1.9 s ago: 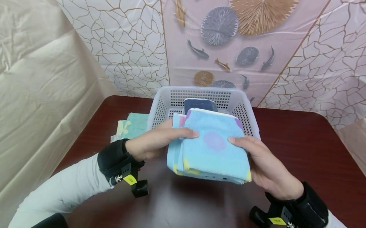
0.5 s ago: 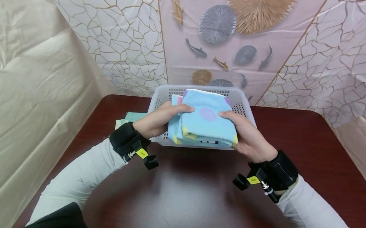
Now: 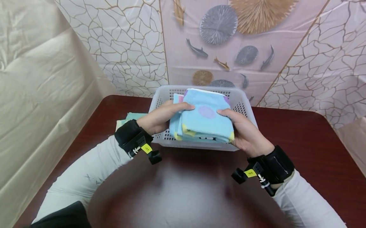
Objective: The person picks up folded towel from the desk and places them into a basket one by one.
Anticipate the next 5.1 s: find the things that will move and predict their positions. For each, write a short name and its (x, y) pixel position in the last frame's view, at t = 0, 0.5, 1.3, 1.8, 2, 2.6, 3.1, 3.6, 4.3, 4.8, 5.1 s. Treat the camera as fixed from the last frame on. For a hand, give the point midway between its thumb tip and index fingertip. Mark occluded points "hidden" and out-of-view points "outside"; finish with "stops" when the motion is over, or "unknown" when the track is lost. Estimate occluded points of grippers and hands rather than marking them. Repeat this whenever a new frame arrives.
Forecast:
light blue towel with purple dot: (202, 116) (201, 112) (200, 109) (200, 106) (200, 105) (200, 102) (201, 102) (201, 101) (198, 108) stops
left hand: (198, 108) (197, 105) (197, 103) (197, 101) (196, 100) (197, 97) (198, 97) (198, 98) (196, 107) (189, 103) (184, 101)
right hand: (218, 109) (217, 105) (215, 102) (214, 99) (214, 98) (213, 95) (214, 94) (214, 94) (215, 103) (220, 102) (223, 100)

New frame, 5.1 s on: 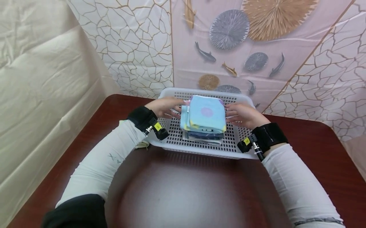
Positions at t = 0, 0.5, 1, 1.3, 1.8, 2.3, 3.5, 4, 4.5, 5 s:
mint green and yellow towel: (142, 144) (142, 144) (142, 144) (142, 144) (142, 144) (142, 144) (142, 144) (137, 134) (135, 141) (133, 151)
left hand: (189, 104) (184, 99) (174, 103) (165, 117) (167, 137) (158, 132) (142, 113) (143, 120) (142, 125) (142, 132)
right hand: (229, 105) (234, 101) (238, 107) (243, 118) (240, 143) (235, 151) stops

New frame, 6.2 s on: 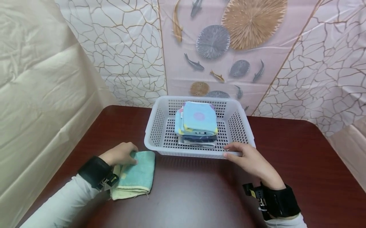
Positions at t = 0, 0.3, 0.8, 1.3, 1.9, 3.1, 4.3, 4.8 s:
mint green and yellow towel: (134, 175) (137, 180) (144, 185) (153, 192) (166, 198) (188, 195) stops
left hand: (142, 159) (146, 162) (153, 167) (161, 174) (173, 180) (194, 175) (166, 166) (164, 178)
right hand: (226, 151) (226, 151) (226, 151) (226, 150) (226, 151) (226, 150) (273, 149) (253, 167)

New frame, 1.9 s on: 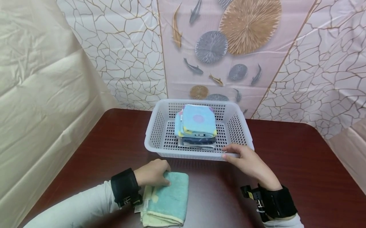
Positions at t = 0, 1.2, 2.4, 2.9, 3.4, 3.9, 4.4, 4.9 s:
mint green and yellow towel: (165, 199) (187, 196) (188, 194) (188, 194) (188, 194) (188, 194) (194, 195) (193, 194)
left hand: (173, 181) (193, 177) (166, 168) (164, 179) (166, 179) (171, 180) (187, 182) (196, 184)
right hand: (225, 153) (224, 152) (271, 151) (251, 169) (230, 174) (221, 179) (211, 179) (206, 180)

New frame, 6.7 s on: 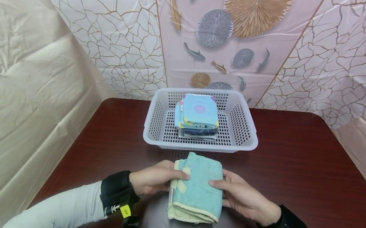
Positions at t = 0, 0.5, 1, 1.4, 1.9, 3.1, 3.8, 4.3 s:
mint green and yellow towel: (196, 188) (199, 185) (202, 174) (205, 165) (210, 142) (211, 105) (210, 94) (210, 93)
left hand: (195, 175) (196, 171) (197, 161) (198, 151) (202, 132) (205, 99) (205, 90) (207, 88)
right hand: (211, 173) (213, 168) (218, 158) (222, 149) (227, 130) (227, 97) (225, 88) (226, 86)

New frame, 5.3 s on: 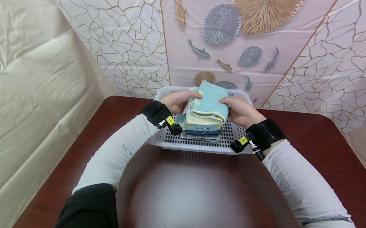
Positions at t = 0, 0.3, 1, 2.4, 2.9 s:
left hand: (207, 98) (205, 96) (197, 92) (201, 93) unknown
right hand: (220, 99) (219, 100) (220, 94) (217, 93) unknown

